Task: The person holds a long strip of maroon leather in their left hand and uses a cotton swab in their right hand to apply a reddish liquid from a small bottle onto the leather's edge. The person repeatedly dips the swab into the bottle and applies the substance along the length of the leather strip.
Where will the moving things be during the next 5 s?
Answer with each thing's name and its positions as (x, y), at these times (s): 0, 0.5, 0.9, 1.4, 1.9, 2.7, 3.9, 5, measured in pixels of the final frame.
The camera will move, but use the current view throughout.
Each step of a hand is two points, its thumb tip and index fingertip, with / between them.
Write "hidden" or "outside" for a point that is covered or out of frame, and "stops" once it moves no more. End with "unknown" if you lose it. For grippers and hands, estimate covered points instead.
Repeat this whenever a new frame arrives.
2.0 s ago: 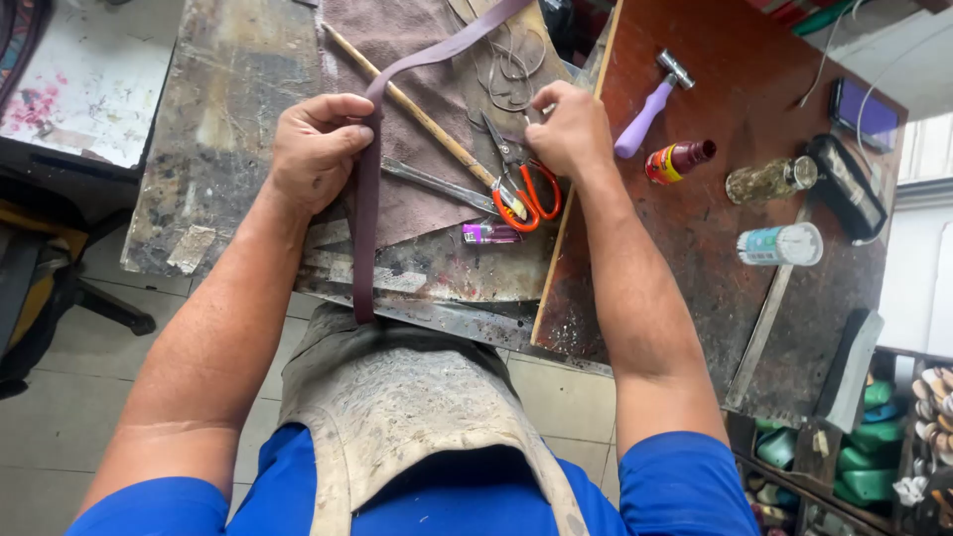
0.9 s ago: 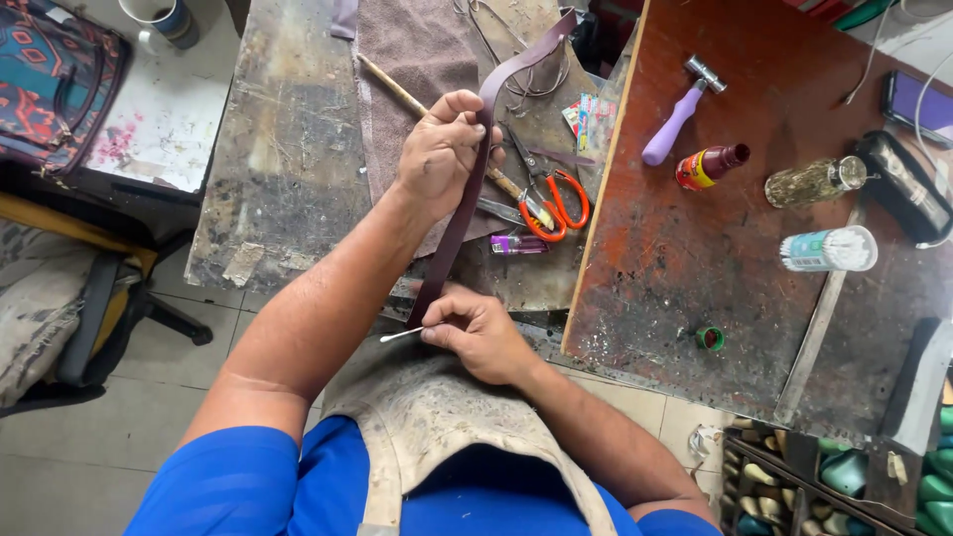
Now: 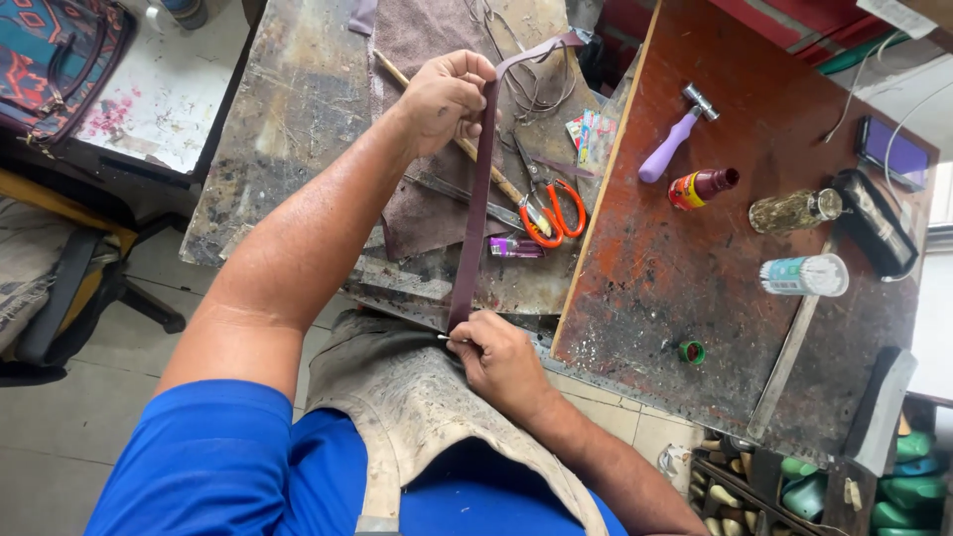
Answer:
maroon leather strap: (484, 161) (485, 140) (487, 128) (489, 122) (518, 98) (500, 102) (503, 99) (496, 110)
cotton swab: (447, 338) (509, 315) (586, 275) (670, 216) (777, 170) (756, 154) (774, 144) (618, 109)
left hand: (478, 111)/(491, 78) (496, 53)/(496, 30) (493, 31)/outside (500, 28)/outside (527, 43)/outside (508, 49)/(511, 11) (510, 52)/(512, 15) (498, 35)/(500, 2)
right hand: (449, 342)/(455, 342) (507, 324)/(515, 325) (591, 283)/(608, 294) (683, 224)/(684, 212) (807, 174)/(802, 171) (765, 159)/(767, 148) (815, 144)/(795, 139) (621, 126)/(639, 121)

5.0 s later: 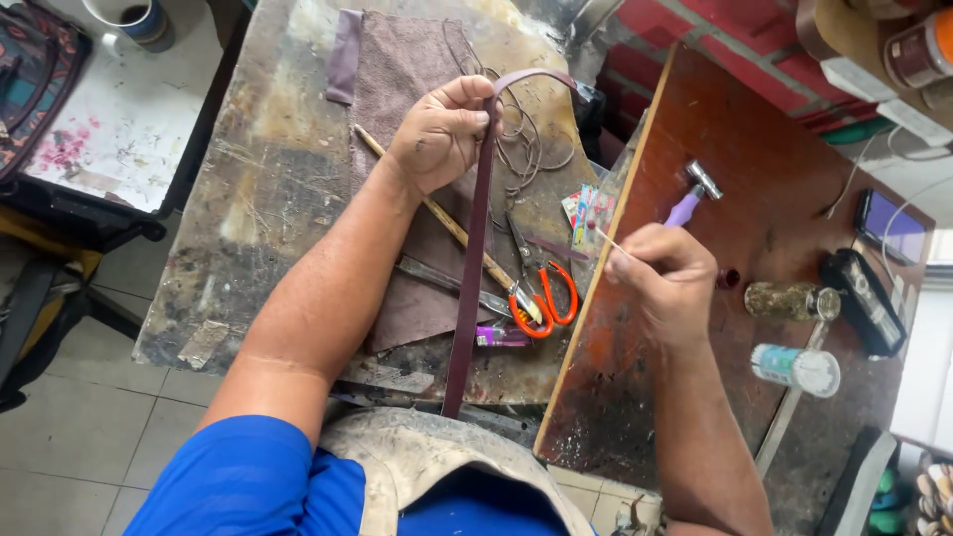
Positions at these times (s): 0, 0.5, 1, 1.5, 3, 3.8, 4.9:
maroon leather strap: (481, 201) (477, 175) stops
cotton swab: (610, 241) (515, 157) (500, 147) (498, 154) (496, 187) (489, 203) (497, 136)
left hand: (486, 123)/(490, 91) (481, 113)/(483, 88) (479, 109)/(481, 85) stops
right hand: (613, 259)/(632, 259) (533, 160)/(526, 155) (516, 145)/(511, 144) (517, 152)/(506, 149) (517, 183)/(505, 180) (514, 194)/(500, 200) (530, 133)/(510, 135)

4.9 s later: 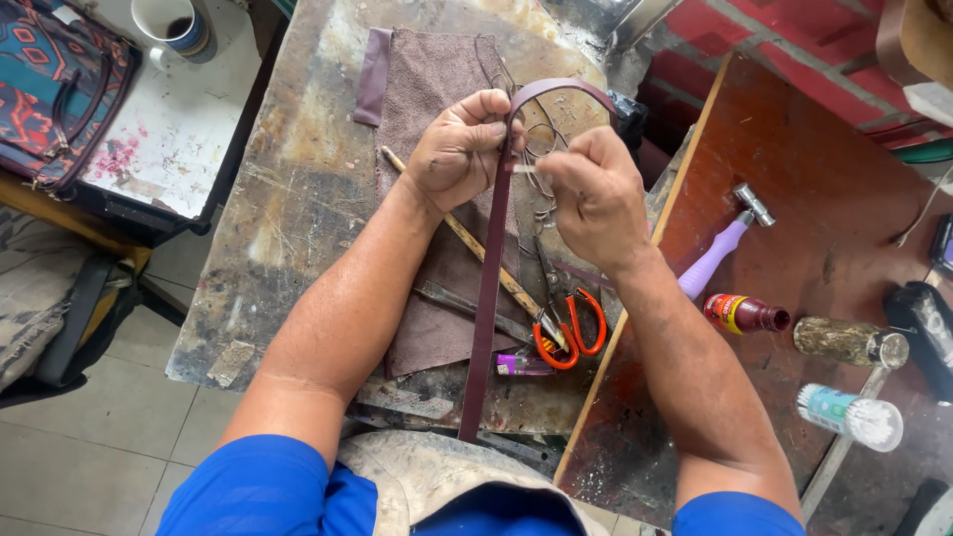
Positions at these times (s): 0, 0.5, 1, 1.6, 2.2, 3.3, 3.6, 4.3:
maroon leather strap: (500, 198) (501, 200) (499, 205) (498, 203) (497, 204) (504, 206) (520, 213) (488, 225)
cotton swab: (526, 168) (528, 169) (522, 238) (519, 248) (517, 257) (533, 321) (569, 348) (568, 303)
left hand: (505, 131)/(504, 108) (506, 132)/(506, 110) (504, 133)/(506, 106) (501, 131)/(502, 107) (499, 133)/(502, 108) (512, 133)/(505, 113) (516, 202)/(544, 122) (484, 217)/(486, 181)
right hand: (562, 166)/(540, 169) (554, 169)/(541, 167) (547, 236)/(536, 235) (541, 246)/(527, 245) (548, 256)/(524, 256) (538, 314)/(535, 312) (567, 347)/(568, 339) (576, 302)/(571, 298)

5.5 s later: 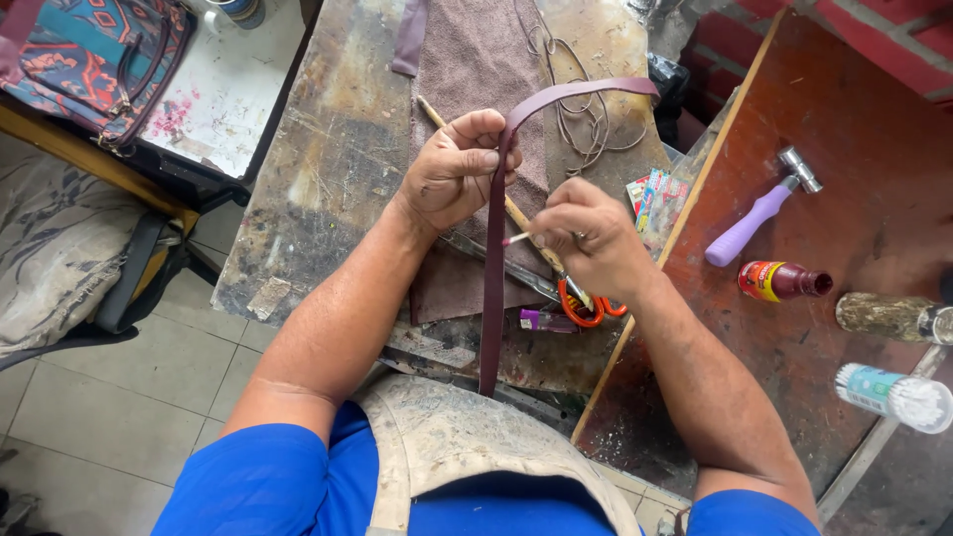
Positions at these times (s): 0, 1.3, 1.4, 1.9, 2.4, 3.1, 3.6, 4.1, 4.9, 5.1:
maroon leather strap: (497, 179) (495, 182) (495, 182) (496, 181) (497, 182) (504, 267) (527, 164) (529, 186) (476, 209) (452, 203)
cotton swab: (520, 237) (520, 253) (520, 260) (520, 232) (538, 181) (472, 190) outside (612, 249) (548, 312) (545, 310)
left hand: (498, 161)/(502, 124) (492, 160)/(499, 125) (493, 161)/(499, 123) (496, 160)/(502, 126) (499, 161)/(502, 123) (533, 163)/(534, 122) (516, 162)/(517, 96) (513, 218)/(538, 136) (478, 217)/(476, 182) (450, 188)/(438, 172)
right hand: (541, 227)/(527, 233) (546, 247)/(529, 251) (553, 255)/(530, 262) (539, 223)/(536, 231) (550, 165)/(536, 175) (475, 195)/(472, 193) (749, 18)/(762, 18) (613, 253)/(619, 242) (551, 312)/(556, 308) (552, 310)/(554, 310)

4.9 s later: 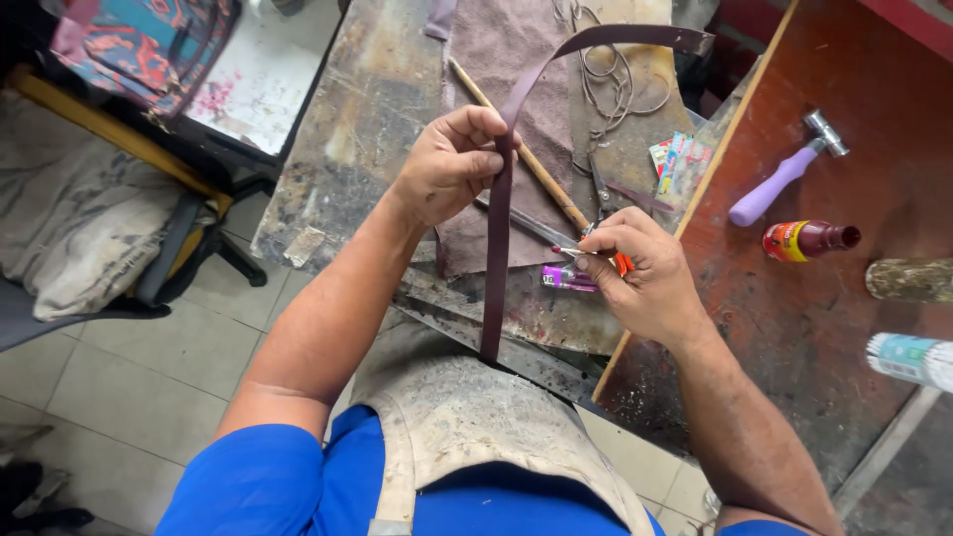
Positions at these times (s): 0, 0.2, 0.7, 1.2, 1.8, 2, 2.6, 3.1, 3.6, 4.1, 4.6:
maroon leather strap: (503, 155) (481, 145) (503, 128) (487, 108) (480, 103) (480, 108) stops
cotton swab: (572, 250) (569, 250) (562, 207) (510, 144) (499, 177) (502, 168) (499, 199) (495, 225) (499, 212) (498, 185) (494, 181)
left hand: (505, 162)/(504, 129) (480, 131)/(469, 112) (501, 124)/(487, 97) (483, 111)/(469, 86) (476, 105)/(463, 83) stops
right hand: (575, 252)/(580, 245) (575, 251)/(578, 248) (573, 217)/(575, 215) (532, 140)/(529, 147) (533, 164)/(518, 178) (524, 161)/(522, 172) (541, 195)/(518, 199) (518, 217)/(511, 224) (523, 206)/(516, 215) (521, 177)/(517, 187) (521, 171)/(513, 185)

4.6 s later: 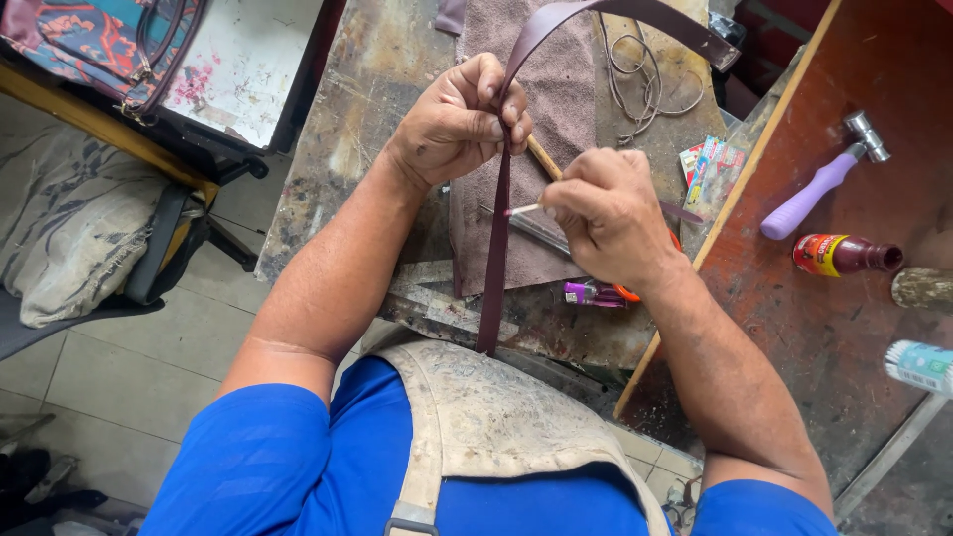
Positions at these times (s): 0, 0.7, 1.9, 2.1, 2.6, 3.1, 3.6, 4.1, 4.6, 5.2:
cotton swab: (524, 208) (525, 179) (518, 258) (527, 248) (520, 262) (524, 248) (521, 257) (518, 247) (519, 175) (531, 103)
right hand: (554, 197)/(546, 213) (543, 175)/(549, 183) (558, 245)/(537, 255) (551, 239)/(547, 249) (551, 244)/(540, 262) (550, 235)/(544, 249) (546, 239)/(538, 257) (549, 231)/(539, 249) (541, 165)/(539, 179) (563, 93)/(552, 113)

